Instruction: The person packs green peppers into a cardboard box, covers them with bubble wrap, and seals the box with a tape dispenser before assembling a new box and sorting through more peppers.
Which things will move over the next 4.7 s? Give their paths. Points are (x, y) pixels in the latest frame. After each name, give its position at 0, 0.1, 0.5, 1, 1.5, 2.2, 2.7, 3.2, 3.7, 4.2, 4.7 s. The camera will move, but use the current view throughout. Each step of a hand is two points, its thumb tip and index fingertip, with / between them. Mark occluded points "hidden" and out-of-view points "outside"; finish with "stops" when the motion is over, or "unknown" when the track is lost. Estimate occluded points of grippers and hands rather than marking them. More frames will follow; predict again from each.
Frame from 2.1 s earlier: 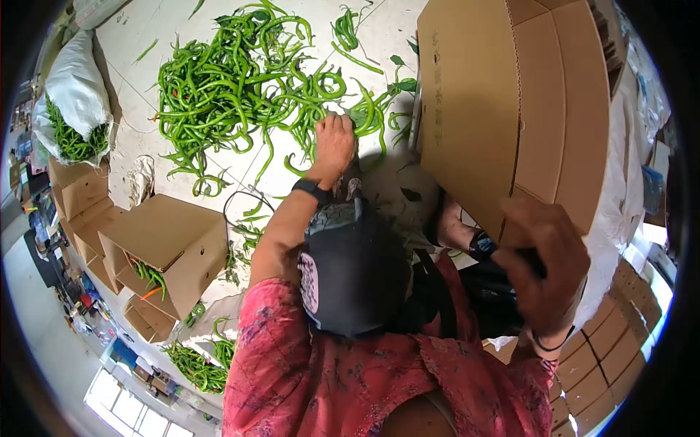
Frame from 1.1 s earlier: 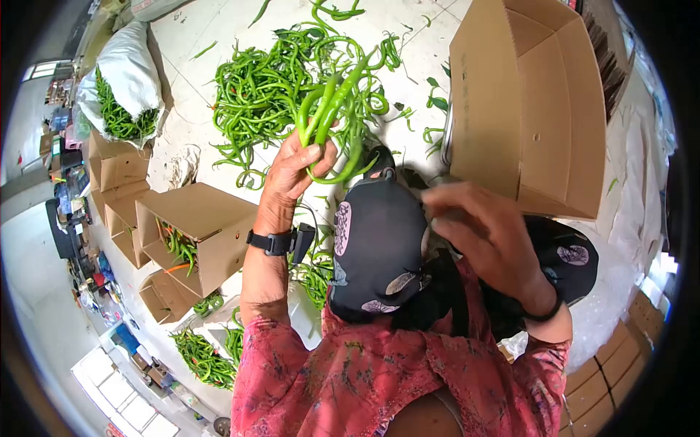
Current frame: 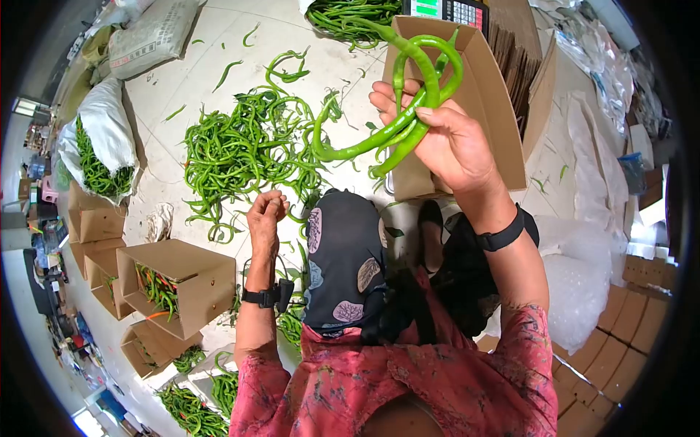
bunch of green peppers: (407, 104) (413, 100) (439, 95) hidden hidden hidden hidden hidden hidden hidden hidden
bunch of green peppers: hidden hidden hidden hidden (293, 197) (322, 141) (286, 193) (258, 210) (273, 227) (303, 235) (310, 236)
left hand: (276, 199)/(280, 195) (283, 204)/(286, 201) (297, 207)/(299, 205) (292, 233)/(289, 222) (280, 204)/(277, 200) (318, 142)/(313, 140) (276, 189)/(277, 185) (245, 205)/(246, 199) (270, 228)/(267, 217) (307, 232)/(306, 218) (305, 232)/(304, 219)
right hand: (424, 111)/(404, 82) (428, 109)/(412, 81) (457, 105)/(440, 73) (497, 121)/(495, 117) (463, 120)/(456, 116) (454, 147)/(446, 140) (454, 145)/(447, 140) (451, 139)/(442, 137) (453, 150)/(442, 147) (452, 140)/(446, 138) (449, 143)/(444, 142)

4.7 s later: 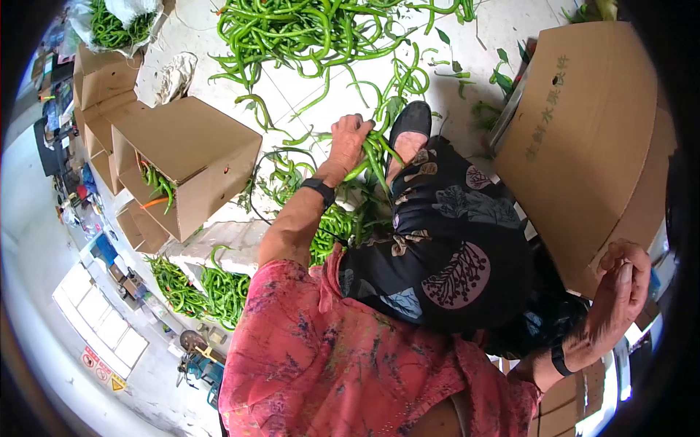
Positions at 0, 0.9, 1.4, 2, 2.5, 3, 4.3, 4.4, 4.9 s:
bunch of green peppers: (372, 151) (254, 54) (584, 364) (543, 222) (541, 242) (554, 276) (540, 297) (545, 265) (585, 309)
left hand: (367, 143)/(372, 127) (240, 58)/(262, 20) unknown
right hand: (626, 269)/(622, 251) (618, 310)/(617, 286) unknown

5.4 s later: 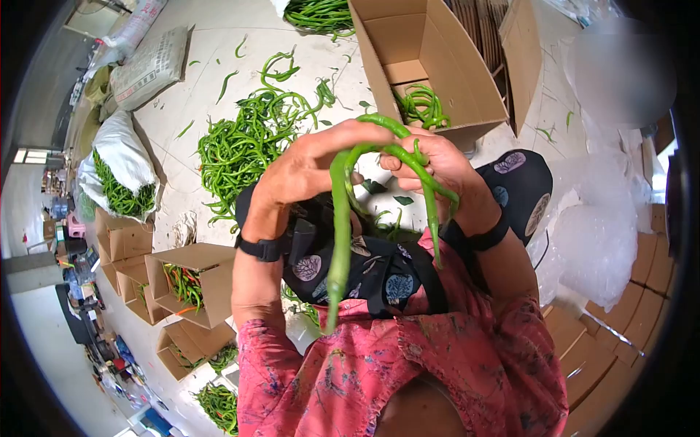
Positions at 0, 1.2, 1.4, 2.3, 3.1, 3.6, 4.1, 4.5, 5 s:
bunch of green peppers: (377, 158) (433, 32) (385, 81) hidden hidden hidden hidden hidden hidden
bunch of green peppers: hidden hidden hidden (234, 167) (240, 151) (204, 137) (212, 124) (224, 141) (222, 139)
left hand: (362, 187)/(386, 143) (318, 304)/(321, 297) (310, 279)/(311, 270) (236, 179)/(221, 158) (234, 165)/(223, 154) (191, 144)/(195, 136) (191, 144)/(185, 122) (201, 164)/(193, 136) (190, 156)/(203, 128)
right hand: (398, 137)/(378, 135) (441, 53)/(434, 15) (418, 89)/(412, 58) (358, 181)/(360, 183) (352, 180)/(354, 182) (337, 176)/(334, 176) (243, 74)/(248, 74) (206, 105)/(207, 114) (220, 83)/(208, 96)

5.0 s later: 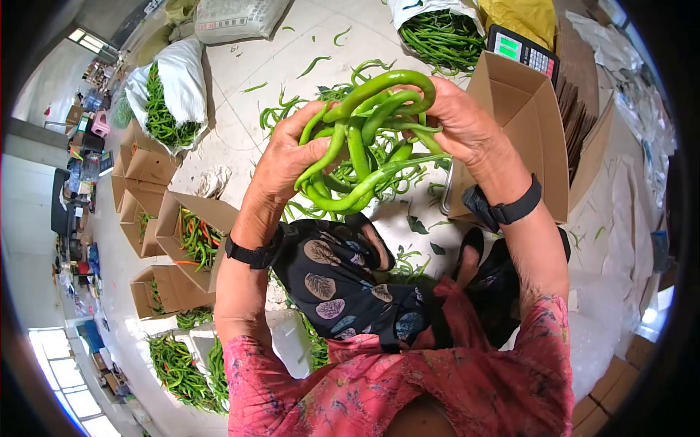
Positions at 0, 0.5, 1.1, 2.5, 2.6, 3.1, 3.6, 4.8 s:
bunch of green peppers: (366, 140) (359, 167) (321, 148) (366, 162) (365, 160) (369, 167) (377, 182) (370, 180)
left hand: (332, 141)/(342, 115) (341, 152)/(348, 123) (291, 143)/(305, 117) (356, 158)/(367, 152) (349, 157)/(361, 148) (356, 156)/(372, 150) (368, 165)/(383, 164) (357, 163)/(377, 149)
right hand: (407, 93)/(377, 92) (452, 74)/(436, 66) (431, 211)/(433, 194) (467, 123)/(444, 124) (465, 121)/(444, 121) (475, 107)/(454, 110) (423, 135)/(408, 124) (435, 128)/(423, 124)

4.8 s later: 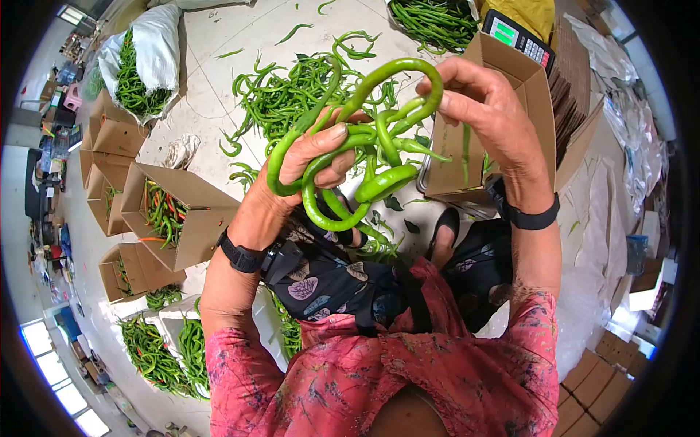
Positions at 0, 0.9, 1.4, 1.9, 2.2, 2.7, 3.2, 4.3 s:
bunch of green peppers: (355, 147) (351, 136) (363, 139) (379, 149) (387, 161) (349, 135) (354, 140) (324, 110)
left hand: (342, 127)/(364, 114) (324, 105)/(351, 101) (355, 114)/(360, 115) (372, 132)/(373, 132) (378, 136)/(381, 136) (319, 101)/(343, 103) (336, 102)/(362, 112) (285, 89)/(312, 89)
right hand: (439, 95)/(423, 89) (389, 155)/(372, 127) (433, 154)/(420, 137) (467, 146)/(439, 141) (459, 170)/(433, 169) (547, 107)/(558, 83) (404, 151)/(384, 130) (540, 133)/(533, 108)

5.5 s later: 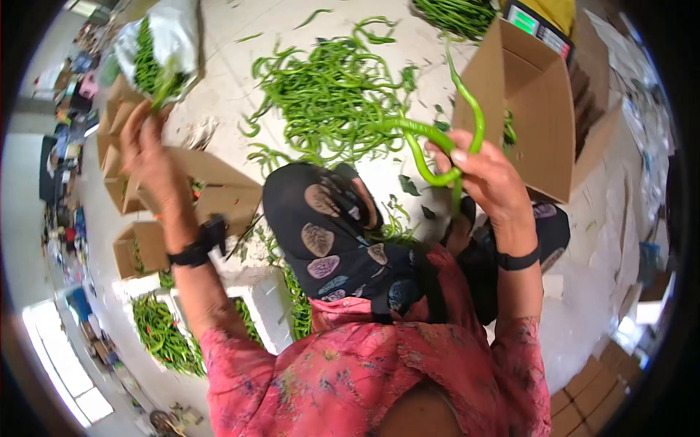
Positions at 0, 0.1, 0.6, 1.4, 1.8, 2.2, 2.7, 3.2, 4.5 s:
bunch of green peppers: (443, 142) (458, 133) (513, 120) hidden hidden hidden hidden hidden hidden
bunch of green peppers: hidden hidden hidden hidden (353, 115) (353, 115) (362, 105) (323, 45) (363, 59)
left hand: (147, 118)/(145, 104) (133, 150)/(126, 134) (190, 202)/(188, 198) (302, 182)/(302, 178) (330, 152)/(329, 145) (374, 141)/(364, 109) (370, 129)/(366, 112) (312, 58)/(324, 46) (286, 54)/(339, 40)
right hand: (451, 158)/(429, 150) (473, 136)/(448, 121) (535, 129)/(503, 104) (534, 142)/(514, 127) (411, 178)/(401, 179) (410, 172)/(402, 175) (414, 168)/(405, 170) (417, 159)/(406, 162) (463, 87)/(462, 75)

